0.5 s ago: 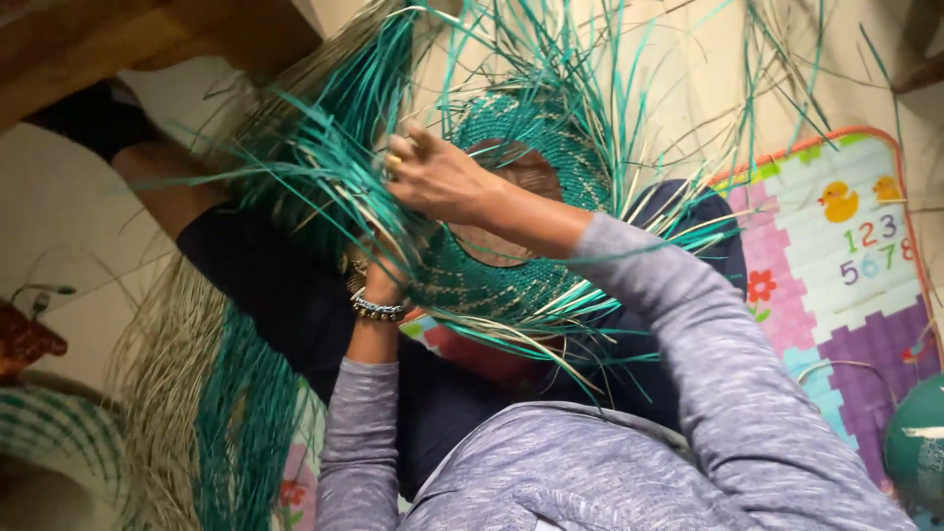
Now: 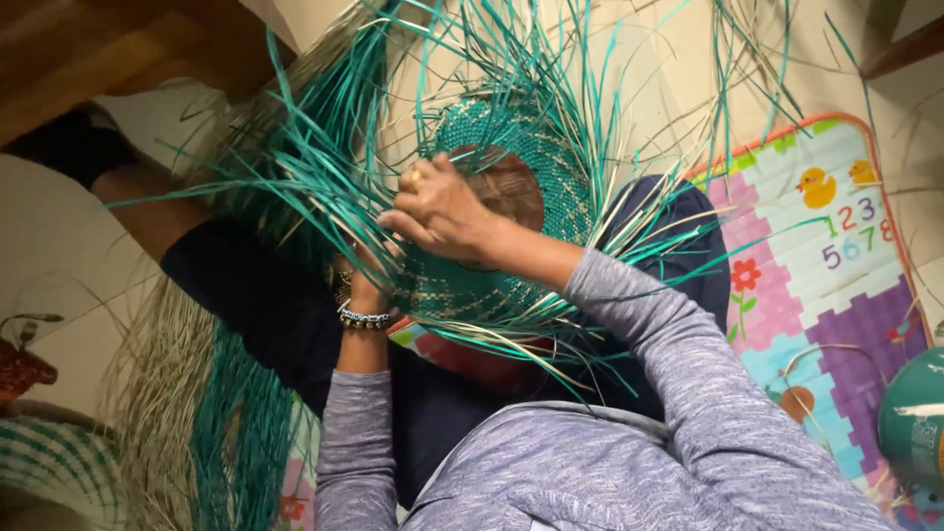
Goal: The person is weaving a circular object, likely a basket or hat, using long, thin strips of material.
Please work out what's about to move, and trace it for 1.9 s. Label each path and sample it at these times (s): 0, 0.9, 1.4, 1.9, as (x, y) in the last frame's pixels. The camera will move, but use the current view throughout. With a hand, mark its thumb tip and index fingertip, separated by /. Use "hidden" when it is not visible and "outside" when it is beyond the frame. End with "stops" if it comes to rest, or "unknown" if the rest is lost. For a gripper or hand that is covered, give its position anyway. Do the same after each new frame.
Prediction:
left hand: (387, 223)/(421, 200) (278, 194)/(286, 198) (397, 266)/(408, 274) (408, 279)/(404, 254)
right hand: (375, 223)/(402, 213) (464, 382)/(485, 400) (453, 400)/(445, 405) (487, 387)/(459, 371)

